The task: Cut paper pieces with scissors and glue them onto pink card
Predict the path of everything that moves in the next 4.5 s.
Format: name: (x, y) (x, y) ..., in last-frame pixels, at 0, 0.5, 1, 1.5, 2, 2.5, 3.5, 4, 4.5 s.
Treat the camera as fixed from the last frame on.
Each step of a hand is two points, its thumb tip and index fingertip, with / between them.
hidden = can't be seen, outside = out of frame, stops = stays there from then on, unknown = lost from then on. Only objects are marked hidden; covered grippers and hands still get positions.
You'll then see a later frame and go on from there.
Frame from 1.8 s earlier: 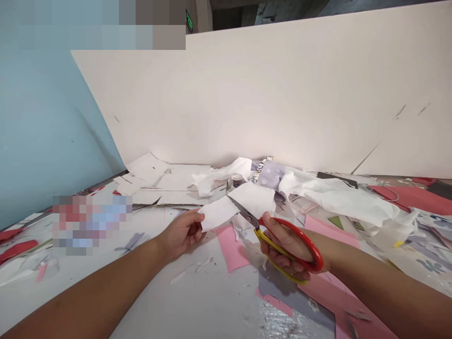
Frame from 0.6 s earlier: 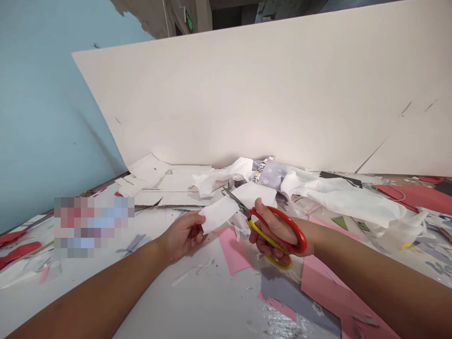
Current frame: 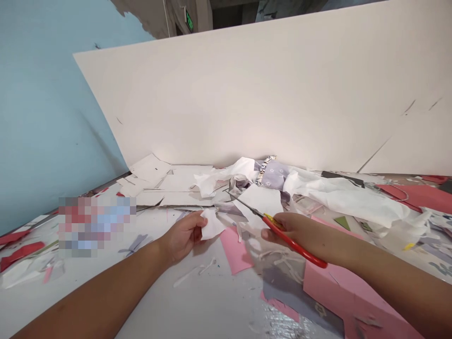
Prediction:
scissors with red and yellow handles: (275, 228) (324, 264) (322, 261) (323, 261) (322, 261) (325, 256) (291, 235) (296, 217) (290, 221)
small white paper piece: (212, 224) (228, 272) (255, 263) (242, 249) (240, 250) (241, 254) (262, 267) (260, 234) (258, 242)
left hand: (206, 222)/(206, 223) (212, 259)/(216, 260) (237, 230)/(245, 227) (234, 230)/(239, 224) (232, 231)/(238, 223) (232, 231)/(234, 226) (276, 326)/(254, 309) (259, 231)/(239, 219) (252, 231)/(241, 226)
right hand: (263, 231)/(284, 238) (326, 266)/(351, 282) (328, 268)/(350, 285) (327, 266)/(348, 283) (329, 268)/(349, 285) (325, 262)/(353, 278) (263, 247)/(283, 244) (268, 230)/(286, 229) (268, 227)/(281, 228)

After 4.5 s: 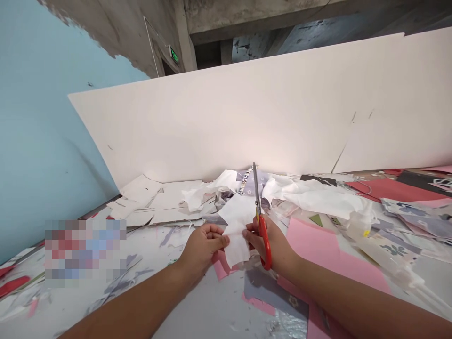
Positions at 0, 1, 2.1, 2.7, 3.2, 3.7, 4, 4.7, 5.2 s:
left hand: (230, 235)/(222, 233) (226, 238)/(225, 239) (220, 237)/(224, 229) (232, 240)/(227, 237) (230, 238)/(225, 238) (228, 237)/(227, 245) (232, 240)/(229, 250) (231, 239)/(227, 246) (232, 247)/(229, 246)
right hand: (243, 230)/(255, 230) (244, 229)/(248, 232) (242, 244)/(251, 236) (241, 244)/(249, 234) (237, 245)/(250, 238) (237, 245)/(251, 239) (239, 236)/(252, 237) (239, 243)/(249, 238) (242, 239)/(254, 235)

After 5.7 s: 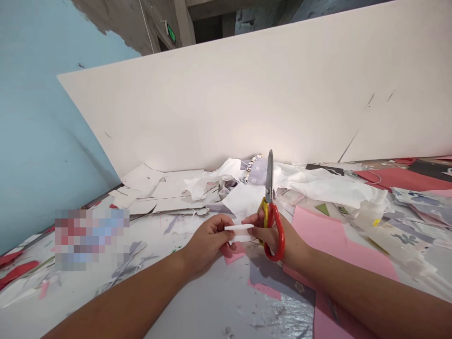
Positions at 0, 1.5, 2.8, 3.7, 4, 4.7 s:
scissors with red and yellow handles: (270, 211) (271, 209) (263, 218) (256, 220) (258, 231) (255, 235)
small white paper piece: (240, 233) (239, 234) (237, 234) (221, 215) (214, 203) (212, 202)
left hand: (234, 235)/(233, 231) (244, 241)/(233, 234) (244, 235)/(238, 240) (223, 207)/(219, 211) (214, 198)/(210, 202) (214, 197)/(211, 203)
right hand: (252, 231)/(261, 219) (247, 230)/(255, 222) (242, 229)/(250, 232) (246, 222)/(242, 224) (245, 249)/(245, 232) (246, 261)/(251, 242)

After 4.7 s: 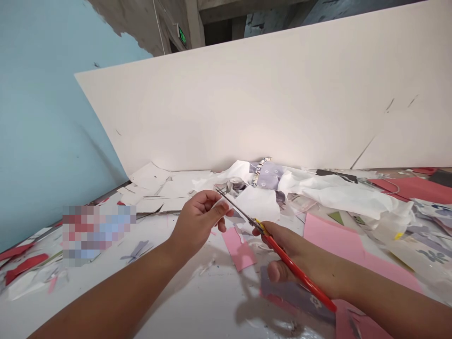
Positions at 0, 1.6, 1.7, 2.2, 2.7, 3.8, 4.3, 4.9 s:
left hand: (228, 200)/(223, 206) (235, 209)/(228, 213) (234, 209)/(228, 213) (230, 204)/(225, 210) (235, 208)/(228, 214) (234, 206)/(225, 212) (234, 208)/(225, 213) (237, 209)/(228, 216)

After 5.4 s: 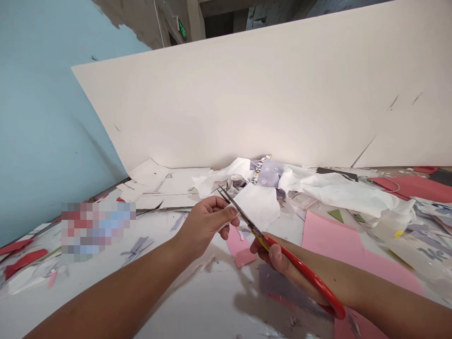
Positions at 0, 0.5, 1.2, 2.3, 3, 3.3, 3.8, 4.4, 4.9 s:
scissors with red and yellow handles: (270, 247) (270, 247) hidden (281, 228) (268, 248) stops
small white paper piece: (230, 210) (233, 212) (248, 230) (238, 224) (226, 199) (227, 201) stops
left hand: (237, 207)/(228, 214) (240, 209)/(231, 215) (249, 223)/(240, 229) (244, 219)/(237, 225) (230, 196)/(223, 202) (232, 199)/(225, 205) (234, 201)/(226, 204) (236, 200)/(224, 203) (234, 201)/(218, 199)

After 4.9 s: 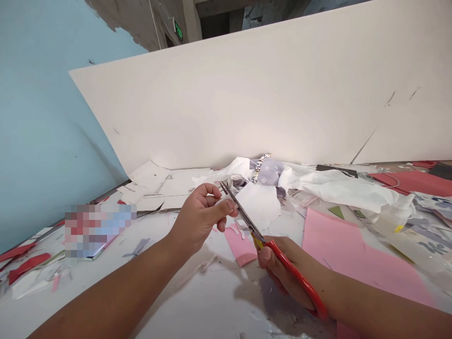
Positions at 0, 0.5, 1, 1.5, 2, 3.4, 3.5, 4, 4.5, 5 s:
scissors with red and yellow handles: (267, 247) (268, 243) (277, 231) (282, 223) (279, 227) (279, 231) (279, 229) (264, 249) (269, 255) (269, 255)
small white paper piece: (228, 202) (229, 204) (251, 242) (251, 231) (252, 236) (247, 231) (237, 222) (237, 222) (250, 224) (249, 218)
left hand: (234, 200)/(218, 198) (235, 201)/(218, 201) (266, 246)/(249, 235) (247, 227)/(244, 230) (251, 237)/(249, 233) (238, 222)/(232, 234) (230, 212)/(224, 224) (239, 215)/(229, 229) (237, 217)/(230, 228) (230, 216)/(222, 226)
right hand: (258, 245)/(272, 273) (254, 234)/(270, 263) (257, 236)/(267, 251) (264, 225)/(272, 241) (257, 235)/(263, 245) (260, 227)/(267, 254) (260, 225)/(274, 254) (267, 251)/(274, 250) (262, 217)/(268, 224) (266, 208)/(270, 216)

